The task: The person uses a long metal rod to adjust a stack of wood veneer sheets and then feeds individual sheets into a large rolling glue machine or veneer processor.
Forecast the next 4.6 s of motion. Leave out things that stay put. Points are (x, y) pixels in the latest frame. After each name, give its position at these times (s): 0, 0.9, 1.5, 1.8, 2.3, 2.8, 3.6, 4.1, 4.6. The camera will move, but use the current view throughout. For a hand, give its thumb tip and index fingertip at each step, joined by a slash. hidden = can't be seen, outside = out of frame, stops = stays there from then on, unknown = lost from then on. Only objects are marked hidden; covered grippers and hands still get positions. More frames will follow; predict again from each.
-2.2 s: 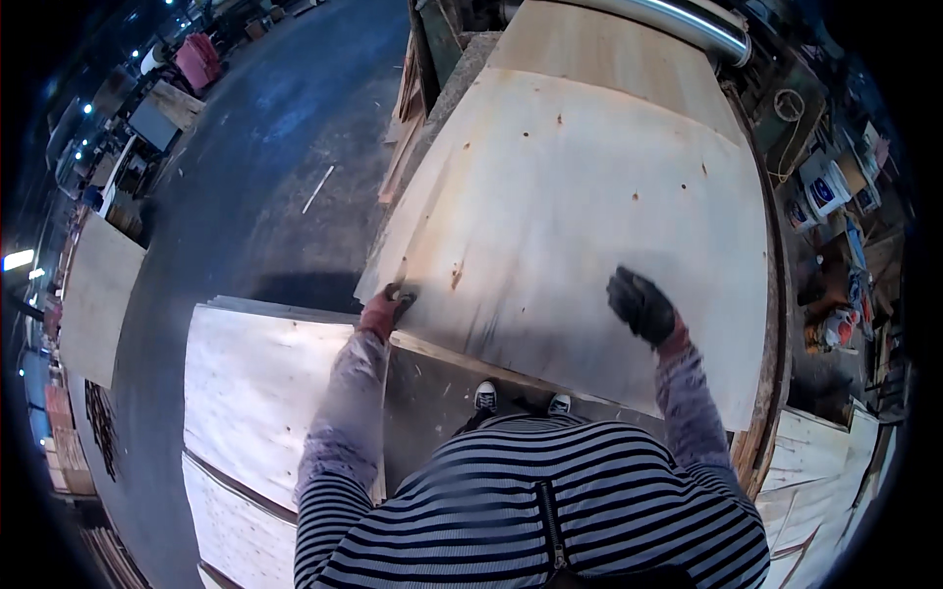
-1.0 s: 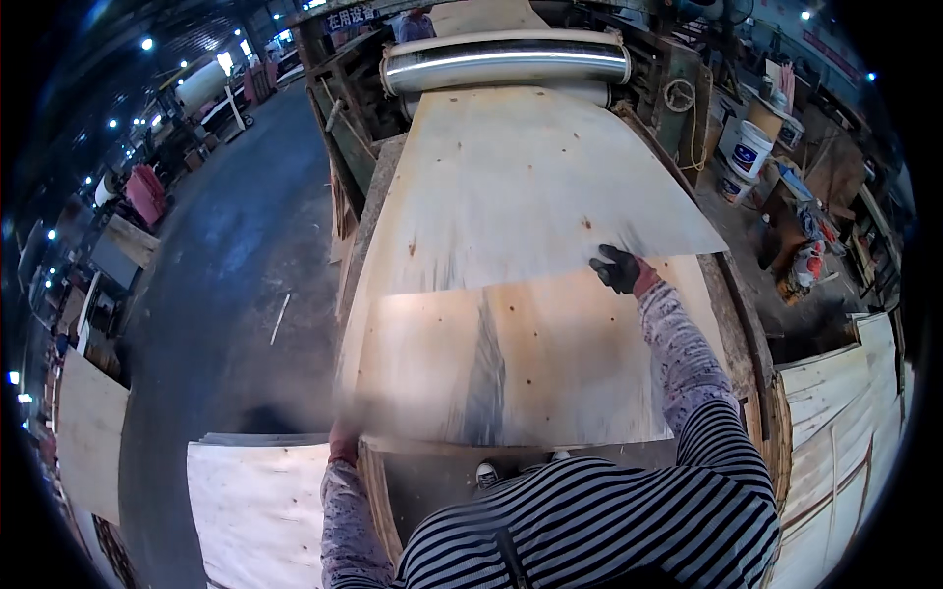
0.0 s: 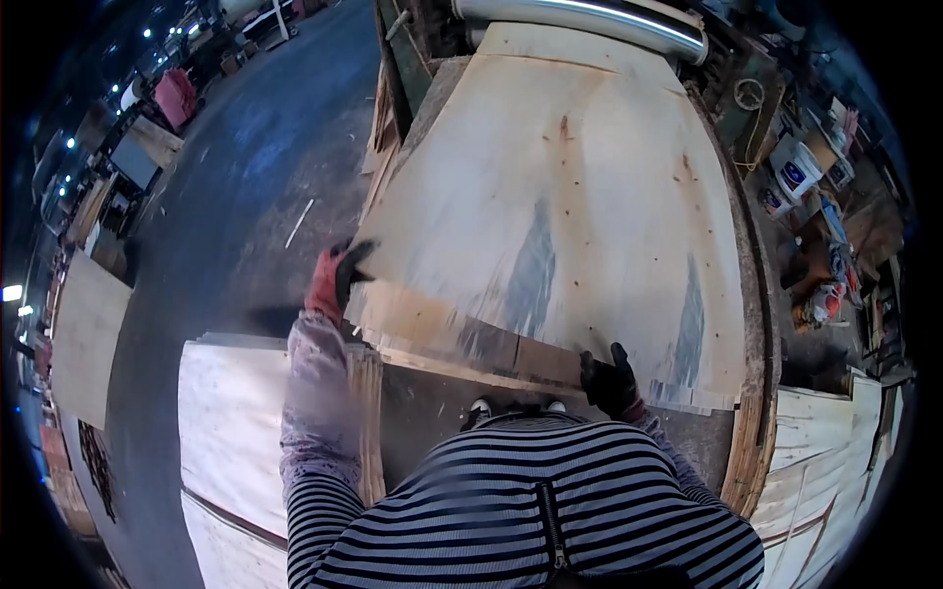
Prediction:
veneer sheet with two gray patches and tan stripes: (575, 214) (611, 117) (629, 62) (629, 62) hidden hidden hidden hidden hidden
veneer sheet with two gray patches and tan stripes: hidden (557, 294) (579, 229) (580, 204) (603, 167) (577, 110) (565, 62) hidden hidden
veneer sheet with central dark gray streaks: hidden hidden hidden hidden (562, 340) (547, 289) (555, 224) (571, 190) (575, 159)
left hand: (363, 250)/(372, 241) (363, 321)/(366, 305) (357, 281)/(358, 268) (335, 243)/(337, 234) (384, 334)/(370, 314) (384, 346)/(380, 331) (366, 270)/(362, 267) (327, 278)/(330, 260) (350, 309)/(349, 301)
right hand: (614, 351)/(586, 355) (642, 201)/(627, 210) (583, 356)/(557, 353) (598, 386)/(583, 370) (651, 274)/(638, 275) (646, 192)/(635, 183) (611, 339)/(589, 345) (611, 356)/(596, 351) (638, 284)/(626, 285)

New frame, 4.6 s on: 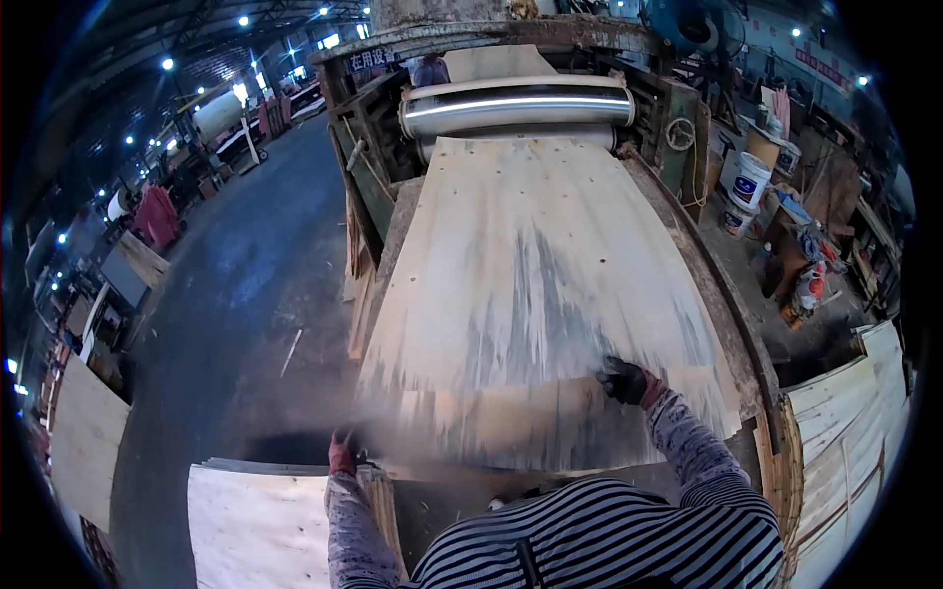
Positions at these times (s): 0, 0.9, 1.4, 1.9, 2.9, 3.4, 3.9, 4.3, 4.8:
veneer sheet with central dark gray streaks: (533, 258) (552, 289) (556, 292) (573, 317) (566, 305) (566, 328) (562, 304) (548, 293) (551, 278)
left hand: (351, 433)/(349, 425) (409, 467)/(400, 458) (389, 452)/(392, 446) (384, 470)/(400, 481) (455, 469)/(467, 462) (460, 486)/(466, 477) (579, 429)/(579, 395) (480, 444)/(478, 418) (410, 420)/(391, 405)
right hand: (612, 358)/(602, 362) (649, 425)/(644, 412) (645, 434)/(640, 412) (680, 424)/(661, 418) (710, 419)/(702, 416) (690, 426)/(676, 442) (670, 409)/(658, 411) (675, 403)/(670, 415) (648, 402)/(643, 410)

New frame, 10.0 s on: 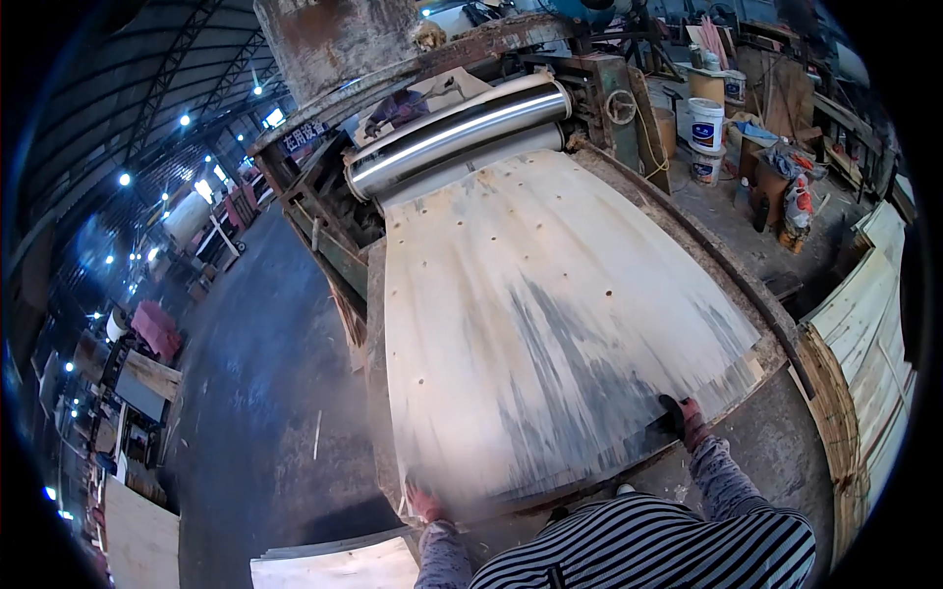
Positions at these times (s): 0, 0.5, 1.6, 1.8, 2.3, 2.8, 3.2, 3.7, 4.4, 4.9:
veneer sheet with central dark gray streaks: (536, 299) (536, 298) (534, 297) (536, 297) (526, 308) (498, 341) (504, 347) (512, 311) (530, 288) (533, 288)
left hand: (435, 483)/(418, 471) (436, 482)/(417, 470) (433, 483)/(415, 469) (432, 483)/(416, 471) (402, 489)/(386, 480) (402, 487)/(401, 479) (404, 481)/(404, 473) (417, 482)/(409, 482) (413, 484)/(403, 480) (405, 485)/(402, 481)
right hand: (663, 398)/(663, 409) (663, 397)/(664, 411) (662, 397)/(662, 413) (663, 396)/(662, 412) (669, 389)/(664, 399) (681, 386)/(678, 375) (677, 380)/(676, 367) (664, 394)/(660, 373) (661, 378)/(656, 386) (661, 377)/(657, 386)

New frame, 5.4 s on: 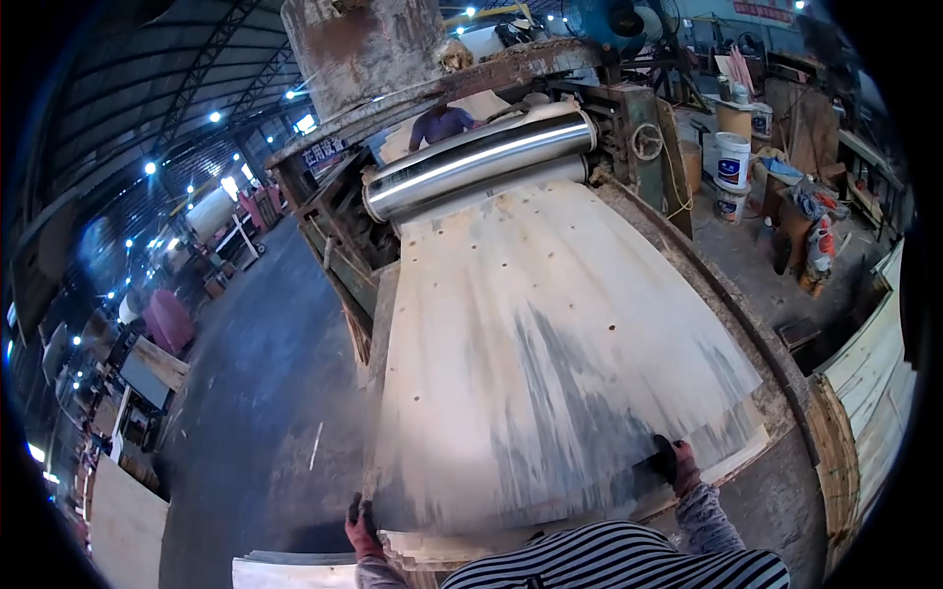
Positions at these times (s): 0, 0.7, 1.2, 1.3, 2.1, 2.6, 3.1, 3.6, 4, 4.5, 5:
veneer sheet with central dark gray streaks: (538, 327) (526, 331) (526, 329) (526, 329) (520, 334) (515, 335) (511, 338) (511, 336) (483, 325) (472, 289) (431, 257)
veneer sheet with gray streaks along both sides: hidden hidden hidden hidden hidden hidden hidden hidden (552, 501) (539, 451) (527, 394)
left hand: (365, 506)/(358, 495) (402, 524)/(394, 514) (394, 520)/(393, 515) (395, 521)/(394, 516) (396, 519)/(393, 513) (395, 520)/(393, 514) (395, 519)/(392, 514) (395, 519)/(393, 514) (396, 525)/(391, 516) (375, 521)/(377, 509) (406, 519)/(392, 504)
right hand: (659, 437)/(657, 446) (661, 437)/(655, 450) (662, 435)/(655, 449) (661, 436)/(656, 449) (661, 438)/(658, 447) (661, 435)/(656, 441) (661, 436)/(657, 442) (654, 453)/(651, 446) (598, 447)/(593, 433) (574, 372)/(569, 363) (567, 396)/(548, 400)

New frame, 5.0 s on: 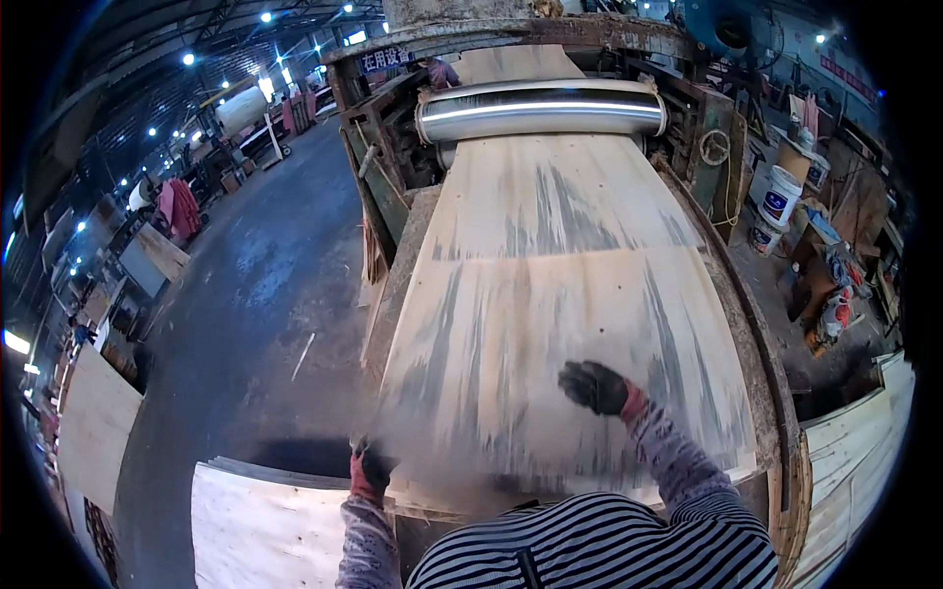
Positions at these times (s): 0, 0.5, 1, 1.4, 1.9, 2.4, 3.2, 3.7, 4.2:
veneer sheet with gray streaks along both sides: (553, 353) (559, 291) (557, 250) (544, 238) (534, 218) (534, 218) hidden hidden hidden
gray-streaked veneer sheet with a dark central knot: hidden (548, 466) (550, 426) (545, 407) (545, 369) (549, 338) (544, 271) (546, 284) (545, 283)
left hand: (398, 458)/(386, 440) (377, 410)/(377, 397) (378, 458)/(358, 442) (373, 462)/(364, 444) (378, 443)/(376, 422) (364, 427)/(354, 409) (390, 467)/(381, 454) stops
right hand: (590, 366)/(570, 365) (622, 426)/(597, 429) (619, 371)/(615, 347) (616, 317)/(617, 324) (594, 387)/(570, 388) (607, 446)/(588, 456) (610, 374)/(595, 374) (603, 391)/(586, 400) (604, 391)/(586, 401)

